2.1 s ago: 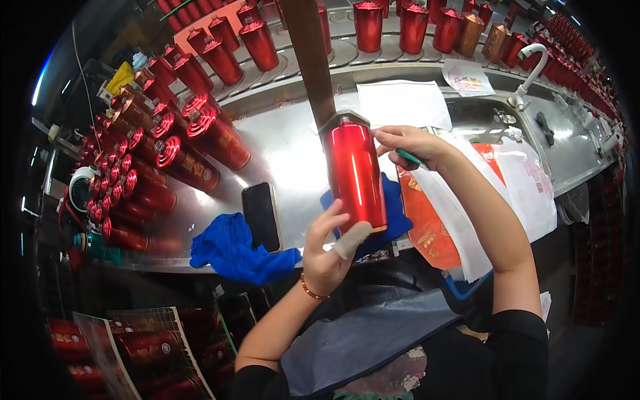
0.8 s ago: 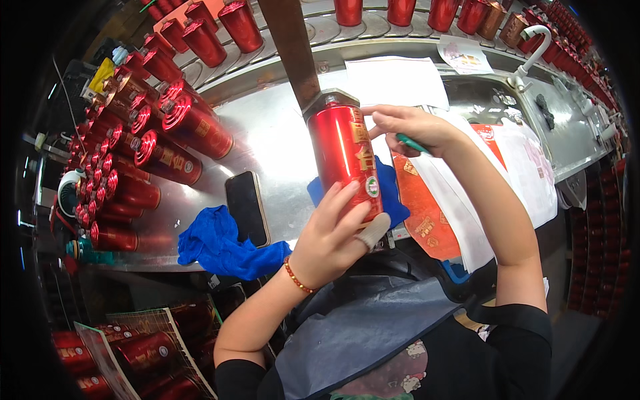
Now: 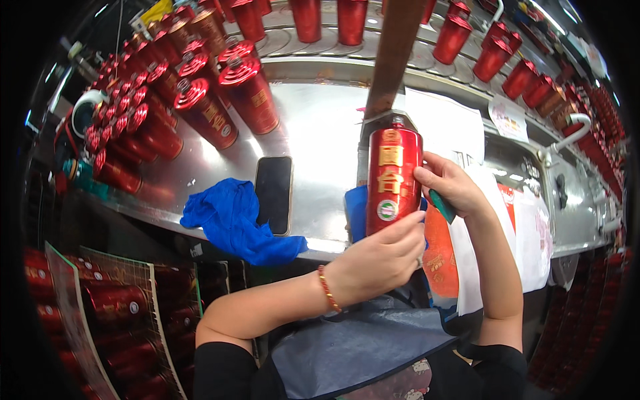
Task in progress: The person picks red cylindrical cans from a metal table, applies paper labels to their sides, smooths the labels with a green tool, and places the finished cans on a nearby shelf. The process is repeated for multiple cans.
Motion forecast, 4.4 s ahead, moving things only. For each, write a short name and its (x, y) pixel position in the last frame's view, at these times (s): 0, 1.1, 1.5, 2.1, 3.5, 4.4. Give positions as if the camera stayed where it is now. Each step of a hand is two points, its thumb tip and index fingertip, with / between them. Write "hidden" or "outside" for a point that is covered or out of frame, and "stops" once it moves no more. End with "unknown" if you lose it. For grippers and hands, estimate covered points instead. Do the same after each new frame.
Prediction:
green plastic scraper: (442, 205) (469, 228) (469, 237) (447, 216) (411, 206) (409, 213)
left hand: (400, 258)/(410, 240) (372, 211)/(365, 177) (370, 198)/(368, 173) (401, 246)/(378, 163) (399, 253)/(374, 170) (385, 258)/(365, 170)
right hand: (414, 167)/(403, 153) (462, 187)/(439, 195) (463, 196)/(440, 203) (447, 224)/(448, 199) (432, 226)/(416, 208) (429, 225)/(414, 213)

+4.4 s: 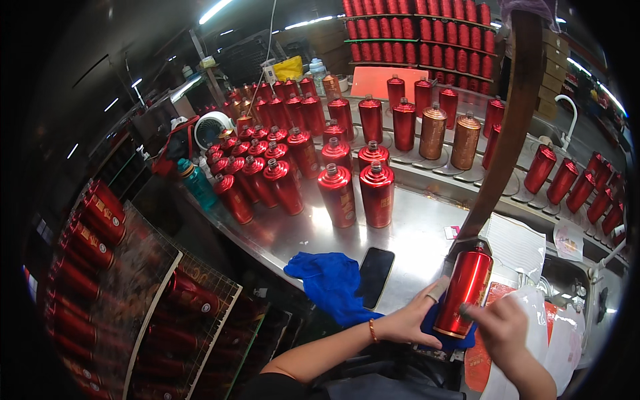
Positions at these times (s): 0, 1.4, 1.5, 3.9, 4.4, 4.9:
red bottle with gold lettering: (464, 291) (462, 288) (463, 288) (78, 341) (76, 343) hidden
left hand: (437, 347)/(445, 277) (474, 250)/(464, 253) (475, 250)/(465, 254) unknown
right hand: (479, 324)/(471, 314) (458, 331)/(451, 321) (461, 325)/(453, 315) unknown

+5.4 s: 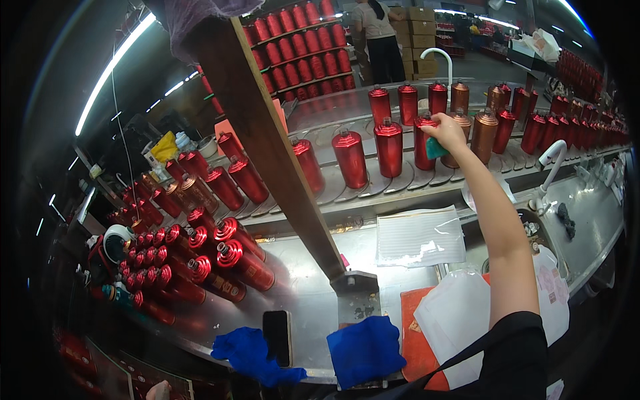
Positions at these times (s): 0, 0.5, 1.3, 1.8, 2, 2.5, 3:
green plastic scraper: (435, 149) (422, 168) (436, 326) (421, 339) (418, 336) (424, 322) (469, 306)
plain red bottle: (424, 144) (401, 151) (373, 326) (367, 333) (364, 333) (374, 325) (356, 325)
left hand: (171, 399)/(163, 384) (233, 367)/(221, 347) (374, 310)/(362, 287) (369, 317)/(355, 294) (367, 317)/(351, 294) (375, 308)/(344, 286) (238, 289)/(199, 272)
right hand: (422, 125)/(433, 118) (403, 134)/(410, 128) (403, 301)/(396, 288) (383, 315)/(378, 299) (379, 314)/(375, 298) (393, 297)/(385, 293) (448, 274)/(441, 263)

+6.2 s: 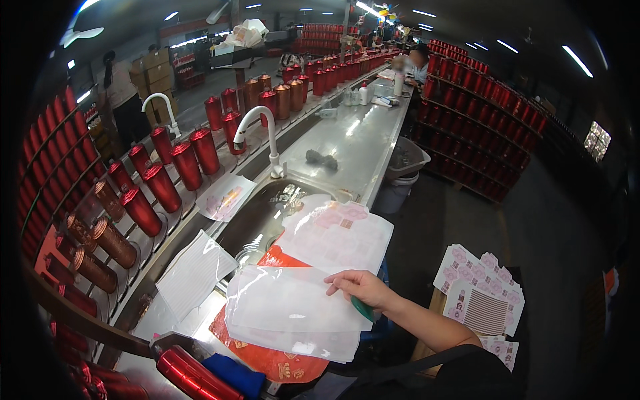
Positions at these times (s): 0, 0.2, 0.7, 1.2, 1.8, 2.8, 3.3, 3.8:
green plastic scraper: (363, 308) (362, 309) (357, 311) (352, 308) (320, 294) (340, 282) (341, 301) (381, 295)

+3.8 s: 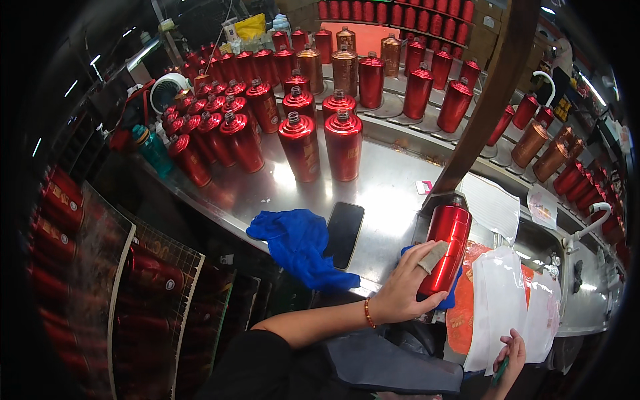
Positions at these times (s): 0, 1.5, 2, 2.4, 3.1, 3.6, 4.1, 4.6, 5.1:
green plastic scraper: (501, 370) (527, 354) (547, 300) (543, 294) (524, 242) (514, 211) (517, 205) (541, 343) (498, 363)
plain red bottle: (443, 252) (420, 246) (420, 247) (413, 249) (419, 251) (420, 259) (431, 252) (441, 248) (441, 248)
thin gold label strip: hidden hidden hidden hidden hidden (489, 188) (492, 176) (500, 311) (454, 328)
left hand: (443, 296)/(445, 244) (412, 296)/(404, 229) (412, 297)/(401, 232) (408, 299)/(393, 235) (415, 299)/(403, 236) (415, 302)/(407, 244) (411, 301)/(390, 220) (482, 323)/(506, 278) (413, 321)/(431, 289)
right hand: (519, 338)/(513, 330) (539, 326)/(534, 321) (549, 280)/(549, 285) (538, 269)/(534, 271) (519, 224)/(519, 223) (507, 199)/(509, 193) (512, 177)/(513, 175) (526, 320)/(526, 311) (494, 334)/(490, 332)

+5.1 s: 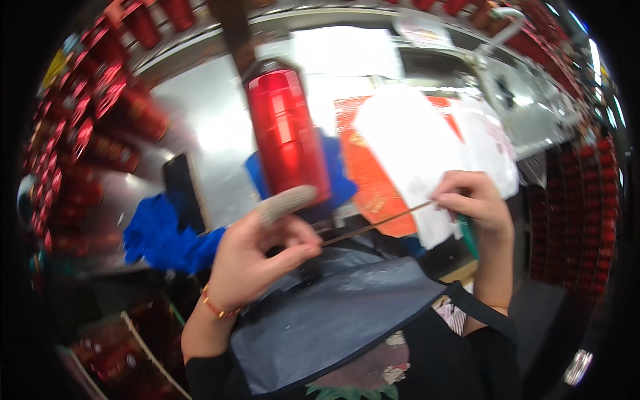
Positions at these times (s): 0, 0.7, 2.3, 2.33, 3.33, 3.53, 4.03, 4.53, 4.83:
green plastic scraper: (467, 235) (387, 252) (391, 228) (391, 228) (416, 230) (414, 229) (410, 227) (408, 223) (410, 217)
plain red bottle: (287, 137) (287, 137) (287, 137) (287, 137) (298, 132) stops
thin gold label strip: (377, 223) (318, 225) (315, 200) (319, 200) (340, 195) (340, 196) (343, 195) (341, 198) (347, 195)
left hand: (309, 249)/(307, 194) (299, 230)/(285, 183) (277, 204)/(248, 166) (277, 205)/(244, 166) (310, 202)/(265, 153) (306, 201)/(267, 155) (324, 229)/(310, 215) (296, 238)/(288, 222) (314, 232)/(318, 214)
right hand: (440, 200)/(433, 199) (336, 222)/(334, 219) (345, 194)/(352, 194) (346, 194)/(354, 194) (377, 190)/(384, 193) (375, 190)/(382, 192) (371, 191)/(377, 193) stops

